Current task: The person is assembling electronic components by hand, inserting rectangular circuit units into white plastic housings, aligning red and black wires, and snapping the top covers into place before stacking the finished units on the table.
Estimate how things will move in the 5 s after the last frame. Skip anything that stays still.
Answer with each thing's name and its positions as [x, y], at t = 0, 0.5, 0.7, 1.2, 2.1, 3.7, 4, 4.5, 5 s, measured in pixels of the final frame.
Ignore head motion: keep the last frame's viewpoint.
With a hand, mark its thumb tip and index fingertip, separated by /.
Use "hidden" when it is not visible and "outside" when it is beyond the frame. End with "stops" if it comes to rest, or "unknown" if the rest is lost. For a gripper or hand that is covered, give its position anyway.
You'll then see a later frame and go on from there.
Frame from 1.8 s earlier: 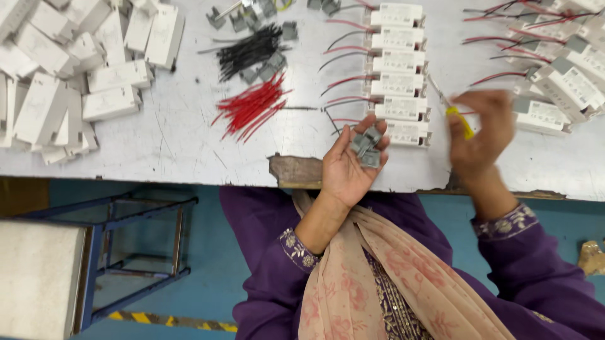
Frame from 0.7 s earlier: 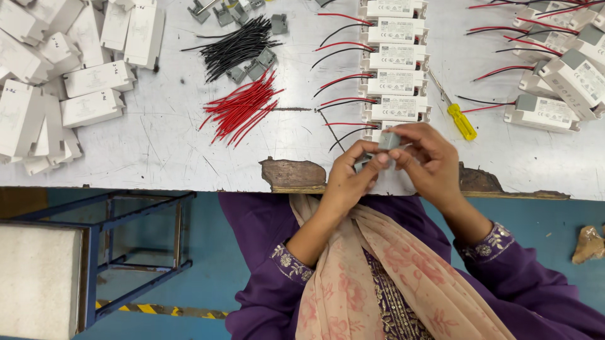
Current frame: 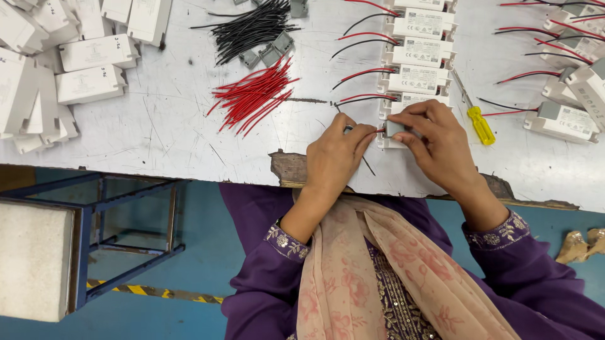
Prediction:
white wired driver unit: [408, 135] [403, 139] [402, 139] [406, 147] [409, 140] hidden hidden hidden hidden
handful of gray plastic covers: [348, 130] [349, 134] [351, 135] hidden hidden [358, 143] [364, 138] [365, 133] [368, 154]
small gray plastic cover: [395, 128] [392, 137] [390, 137] [392, 141] [393, 146] hidden hidden hidden hidden
small gray plastic cover: hidden hidden hidden hidden hidden hidden [376, 155] [379, 156] [397, 139]
left hand: [373, 136]/[372, 130] [373, 138]/[373, 133] [375, 138]/[372, 134] [380, 143]/[378, 134] [384, 150]/[382, 127] [340, 134]/[362, 120] [348, 127]/[370, 111] [350, 126]/[369, 110] [391, 157]/[388, 141]
right hand: [398, 136]/[392, 116] [391, 144]/[391, 128] [393, 145]/[391, 134] [391, 143]/[398, 123] [384, 146]/[389, 126] unknown

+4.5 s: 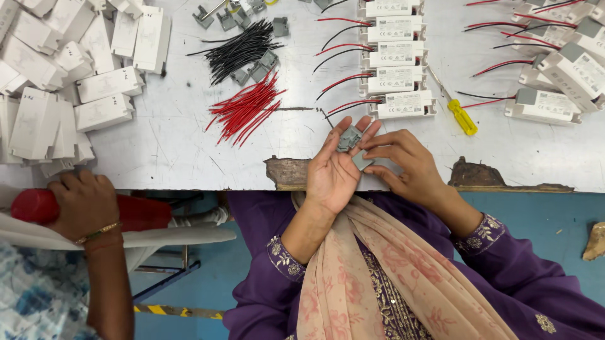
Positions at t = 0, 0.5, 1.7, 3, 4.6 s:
white wired driver unit: [403, 105] [403, 105] [405, 103] [395, 122] [391, 125]
handful of gray plastic covers: [349, 140] [353, 159] hidden [350, 129] hidden
small gray plastic cover: [362, 161] [379, 144] [389, 99] [379, 116] [376, 125]
left hand: [333, 134]/[350, 119] [375, 160]/[372, 146] [377, 103]/[372, 98] [365, 116]/[356, 116] [376, 127]/[367, 111]
right hand: [367, 173]/[368, 155] [386, 144]/[389, 140] [388, 108]/[385, 87] [379, 125]/[378, 110] [371, 126]/[378, 107]

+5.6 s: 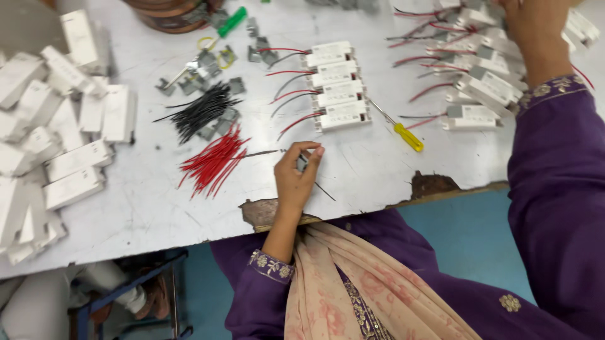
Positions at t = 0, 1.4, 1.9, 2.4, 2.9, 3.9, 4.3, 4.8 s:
white wired driver unit: [343, 115] [343, 115] [343, 115] [343, 115] [343, 115] [338, 158] stops
handful of gray plastic covers: [302, 162] [298, 160] [305, 177] [314, 190] [269, 181] hidden hidden hidden
small gray plastic cover: hidden hidden [321, 160] [333, 168] [335, 137] [316, 165] [320, 163] [318, 159]
left hand: [321, 152]/[316, 148] [271, 152]/[301, 133] [309, 169]/[317, 155] [329, 183]/[326, 180] [287, 160]/[286, 157] [308, 171]/[304, 165] stops
right hand: [510, 2]/[512, 1] [326, 146]/[324, 132] [328, 166]/[324, 157] [340, 171]/[339, 159] [341, 144]/[333, 126] [320, 169]/[309, 157] [319, 171]/[314, 157] [318, 168]/[316, 154]

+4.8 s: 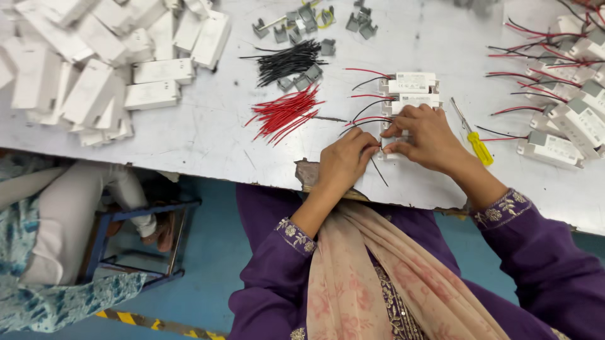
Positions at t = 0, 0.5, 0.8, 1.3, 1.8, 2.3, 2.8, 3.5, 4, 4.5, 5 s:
white wired driver unit: [405, 148] [412, 153] [414, 150] [423, 130] [440, 141] [445, 166] [596, 75] hidden hidden hidden hidden
small gray plastic cover: [389, 144] [394, 152] [394, 154] [392, 151] [388, 148] [396, 161] [541, 61] hidden hidden hidden hidden
small gray plastic cover: hidden hidden hidden hidden hidden hidden hidden [386, 154] [406, 154] [405, 147] [399, 112]
left hand: [377, 148]/[375, 145] [392, 165]/[384, 129] [393, 160]/[388, 129] [392, 152]/[391, 130] [392, 154]/[392, 135] [386, 151]/[378, 131] [360, 141]/[361, 135] [365, 134]/[391, 131] [397, 160]/[400, 145] [404, 161]/[399, 152] [389, 133]/[390, 120]
right hand: [386, 152]/[388, 138] [395, 154]/[395, 134] [392, 157]/[394, 136] [391, 148]/[398, 133] [393, 149]/[399, 135] [423, 168]/[428, 145] [556, 98]/[584, 82] [433, 145]/[443, 126] [413, 150]/[412, 139] [407, 156]/[409, 140] [409, 121]/[406, 103]

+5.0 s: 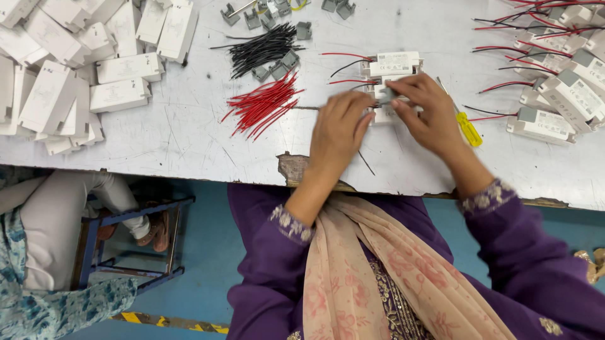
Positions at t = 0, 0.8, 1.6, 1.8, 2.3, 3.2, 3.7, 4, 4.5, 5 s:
white wired driver unit: [392, 114] [397, 118] [393, 121] [392, 120] [397, 120] [393, 126] [395, 131] [395, 131] [401, 130] hidden
small gray plastic cover: [384, 94] [384, 112] [380, 116] [379, 116] [385, 116] [383, 131] [382, 131] [384, 132] hidden hidden
left hand: [374, 118]/[374, 105] [369, 120]/[367, 115] [369, 119]/[366, 116] [369, 120]/[366, 117] [369, 118]/[367, 115] [387, 139]/[379, 114] [380, 136]/[378, 116] [379, 135]/[379, 117] [400, 138]/[387, 110] [392, 126]/[387, 119]
right hand: [395, 105]/[391, 84] [389, 117]/[379, 102] [386, 121]/[379, 106] [388, 121]/[379, 108] [386, 122]/[383, 109] [379, 136]/[385, 115] [379, 132]/[387, 115] [380, 127]/[389, 117] [394, 136]/[402, 113] unknown

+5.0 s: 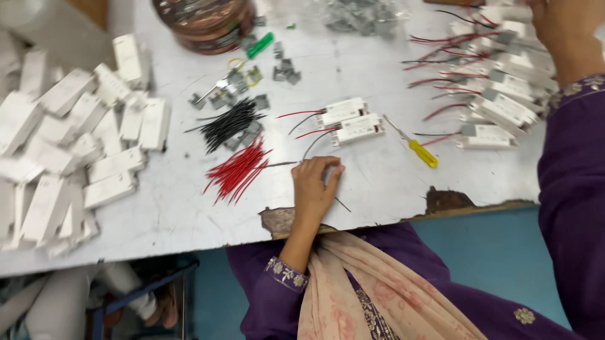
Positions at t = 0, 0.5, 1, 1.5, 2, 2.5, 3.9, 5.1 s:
white wired driver unit: [358, 128] [358, 128] [358, 128] [358, 128] [359, 140] [348, 181] [337, 186] [352, 184]
few gray plastic covers: [285, 72] [285, 72] [302, 75] [394, 97] [390, 170] [384, 169] [338, 186] [346, 180]
left hand: [342, 169]/[337, 164] [342, 167]/[339, 166] [340, 163]/[338, 162] [353, 168]/[348, 162] [368, 148]/[363, 124] [355, 189]/[347, 164] [342, 186]/[339, 176] [327, 191]/[322, 188]

